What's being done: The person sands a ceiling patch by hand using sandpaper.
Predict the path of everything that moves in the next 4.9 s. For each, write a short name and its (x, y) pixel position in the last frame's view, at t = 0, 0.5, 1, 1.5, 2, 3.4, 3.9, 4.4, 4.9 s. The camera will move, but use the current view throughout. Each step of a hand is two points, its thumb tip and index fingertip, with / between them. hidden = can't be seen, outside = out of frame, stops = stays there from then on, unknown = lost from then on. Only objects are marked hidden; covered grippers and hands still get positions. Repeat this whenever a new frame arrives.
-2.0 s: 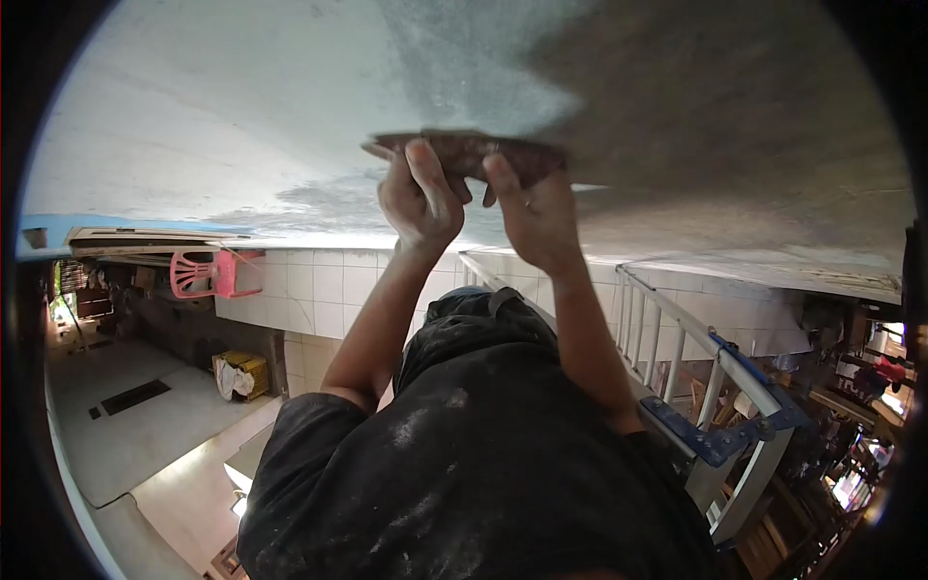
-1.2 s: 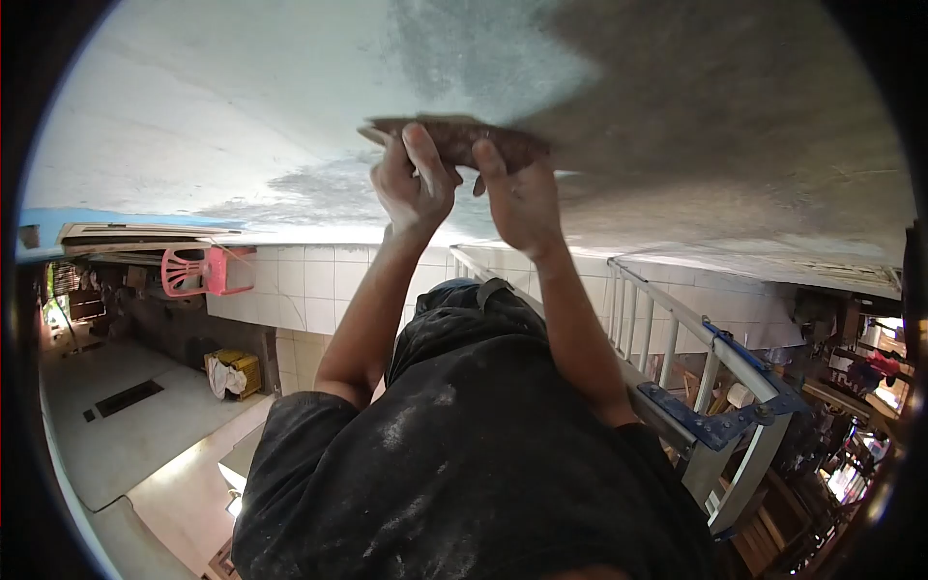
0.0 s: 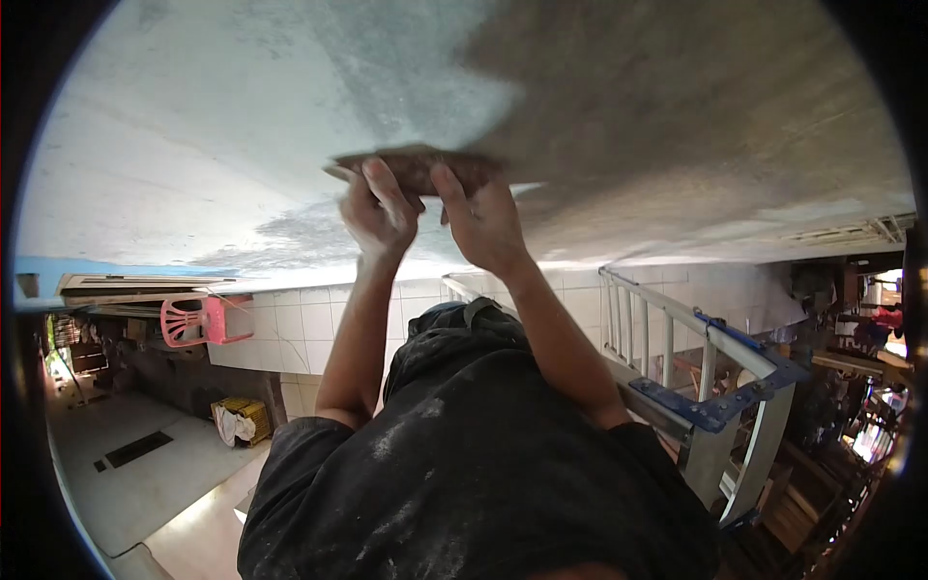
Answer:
folded sandpaper sheet: (415, 171) (419, 183) (409, 172) (408, 155) (427, 164) (520, 180) (559, 158) (508, 141) (483, 173)
left hand: (381, 159)/(405, 175) (379, 170)/(409, 182) (365, 158)/(401, 178) (357, 140)/(398, 164) (387, 158)/(420, 168) (500, 153)/(497, 180) (547, 135)/(536, 161) (468, 123)/(498, 147) (454, 162)/(473, 174)
right hand: (434, 171)/(417, 174) (438, 179)/(427, 185) (434, 167)/(420, 171) (438, 153)/(424, 165) (451, 164)/(440, 175) (541, 172)/(522, 175) (588, 152)/(569, 136) (531, 149)/(513, 149) (502, 174)/(492, 175)

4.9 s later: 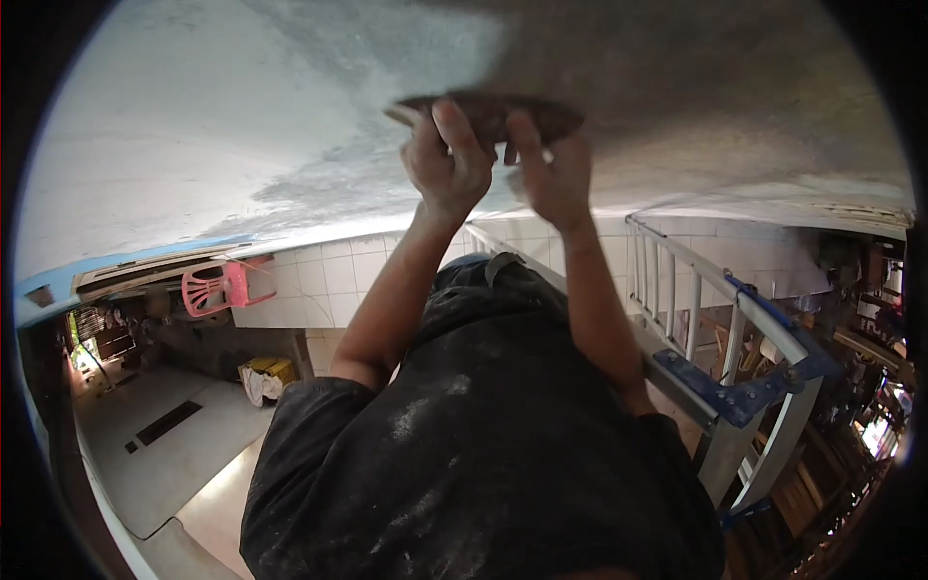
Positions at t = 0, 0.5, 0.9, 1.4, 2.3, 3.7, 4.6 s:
folded sandpaper sheet: (487, 117) (481, 138) (469, 142) (445, 120) (395, 94) (430, 111) (433, 116)
left hand: (449, 107)/(476, 119) (448, 125)/(470, 132) (436, 126)/(457, 146) (395, 111)/(429, 125) (309, 85)/(385, 90) (376, 107)/(423, 118) (378, 106)/(433, 119)
right hand: (509, 117)/(499, 120) (499, 132)/(486, 131) (490, 132)/(480, 131) (464, 115)/(453, 115) (422, 85)/(416, 88) (455, 109)/(448, 117) (454, 112)/(448, 115)

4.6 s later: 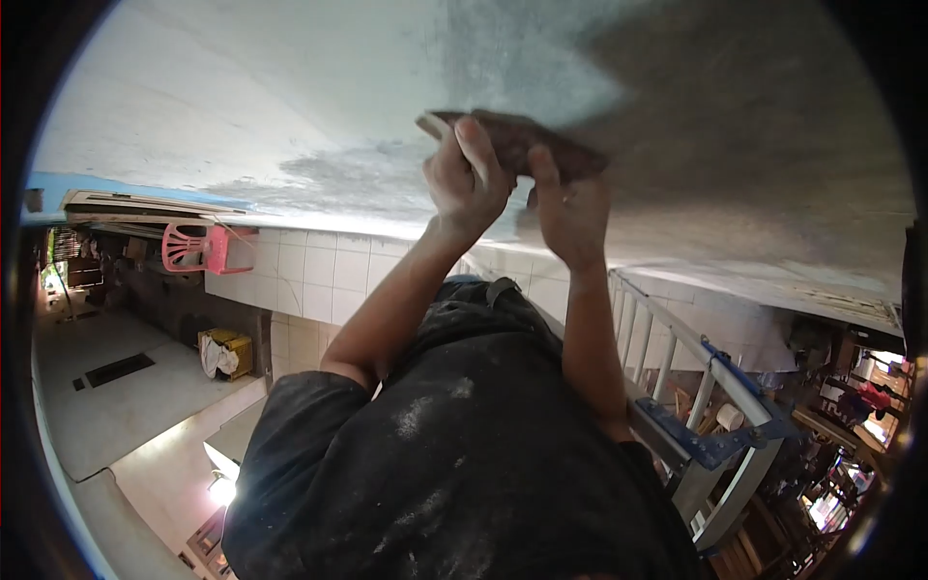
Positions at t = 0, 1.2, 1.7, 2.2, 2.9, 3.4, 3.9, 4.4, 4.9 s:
folded sandpaper sheet: (512, 144) (519, 147) (525, 147) (533, 128) (526, 144) (533, 148) (536, 122) (559, 97) (536, 118)
left hand: (475, 119)/(506, 145) (483, 126)/(503, 143) (485, 111)/(514, 133) (490, 94)/(512, 124) (492, 123)/(515, 142) (503, 117)/(525, 141) (492, 80)/(516, 125) (500, 27)/(536, 93) (482, 79)/(520, 121)
right hand: (532, 146)/(519, 145) (537, 156)/(528, 152) (548, 146)/(535, 142) (557, 132)/(545, 137) (550, 150)/(537, 146) (553, 147)/(542, 144) (564, 125)/(550, 123) (576, 106)/(563, 114) (560, 125)/(550, 119)

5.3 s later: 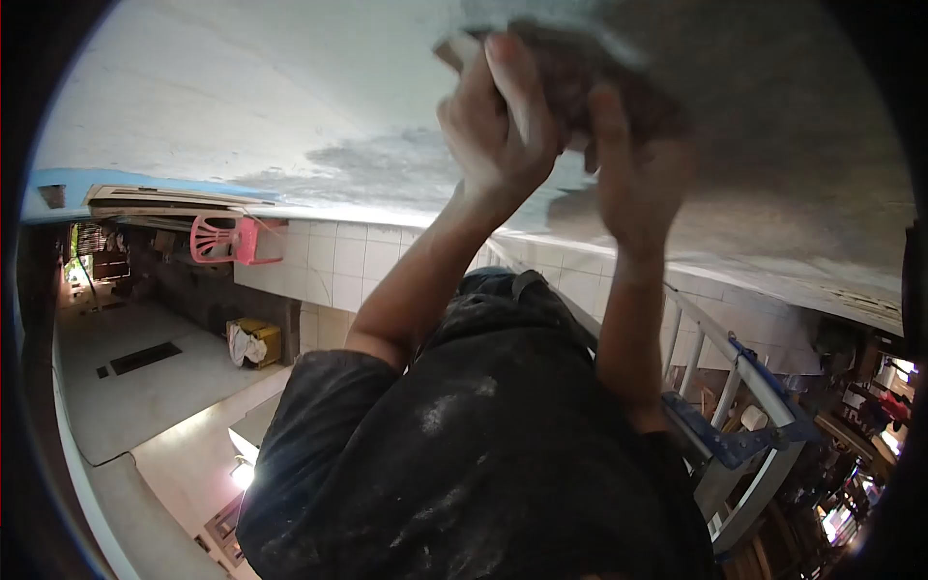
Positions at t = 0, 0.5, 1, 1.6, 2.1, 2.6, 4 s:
folded sandpaper sheet: (566, 87) (553, 132) (552, 139) (567, 103) (552, 136) (543, 154) (566, 141)
left hand: (502, 39)/(551, 86) (519, 109)/(542, 122) (512, 106)/(538, 130) (508, 72)/(552, 108) (514, 116)/(543, 136) (511, 127)/(530, 143) (525, 109)/(552, 137)
right hand: (592, 95)/(579, 92) (570, 138)/(565, 134) (574, 132)/(561, 139) (595, 110)/(578, 120) (575, 141)/(568, 141) (560, 151)/(553, 153) (589, 140)/(578, 142)

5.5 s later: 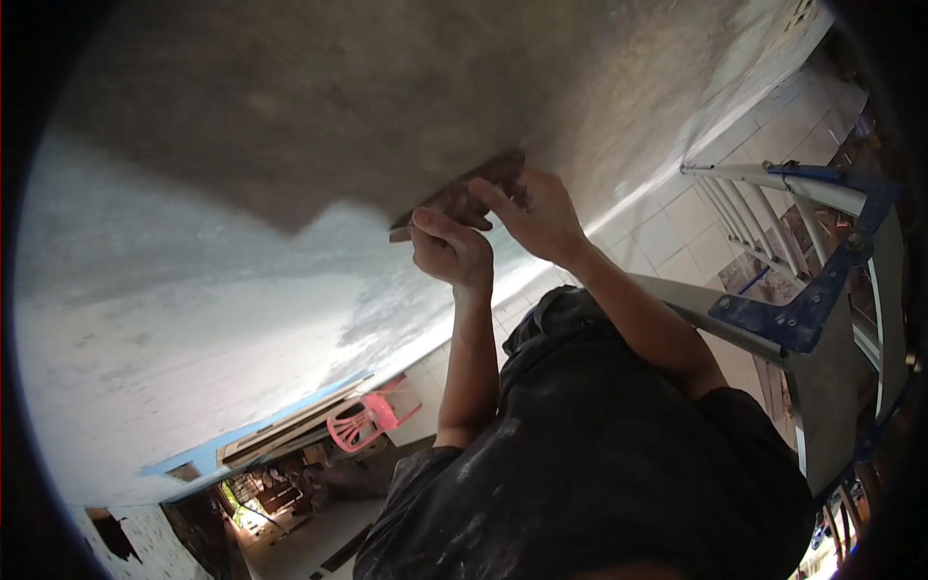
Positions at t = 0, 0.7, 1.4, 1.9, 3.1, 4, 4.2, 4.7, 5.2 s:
folded sandpaper sheet: (458, 199) (447, 191) (404, 219) (412, 198) (452, 200) (443, 249) (404, 275) (270, 316) (238, 316)
left hand: (413, 209)/(454, 205) (390, 228)/(408, 201) (465, 226)/(414, 211) (501, 204)/(426, 165) (536, 198)/(467, 165) (532, 250)/(460, 239) (468, 260)/(390, 265) (311, 299)/(248, 300) (277, 285)/(215, 297)
right hand: (470, 188)/(475, 179) (453, 240)/(475, 189) (457, 211)/(456, 194) (462, 179)/(481, 173) (495, 174)/(512, 175) (494, 229)/(498, 209) (431, 253)/(444, 227) (356, 310)/(334, 263) (427, 306)/(423, 277)

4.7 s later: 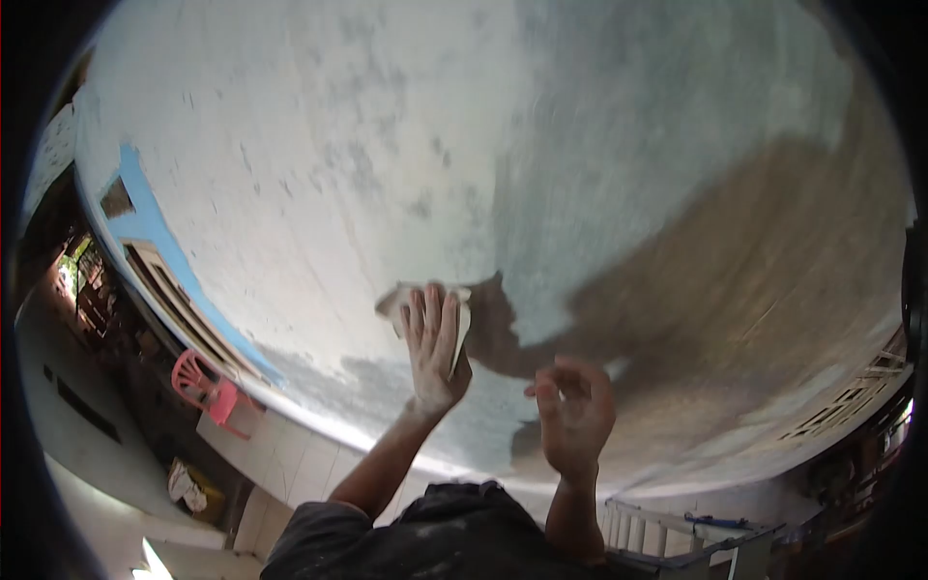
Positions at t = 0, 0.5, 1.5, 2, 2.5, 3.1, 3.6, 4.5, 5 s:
folded sandpaper sheet: (428, 313) (434, 292) outside hidden hidden hidden hidden hidden hidden
left hand: (450, 339)/(446, 295) (470, 316)/(453, 272) outside unknown
right hand: (536, 387)/(556, 362) (561, 417)/(572, 406) outside unknown

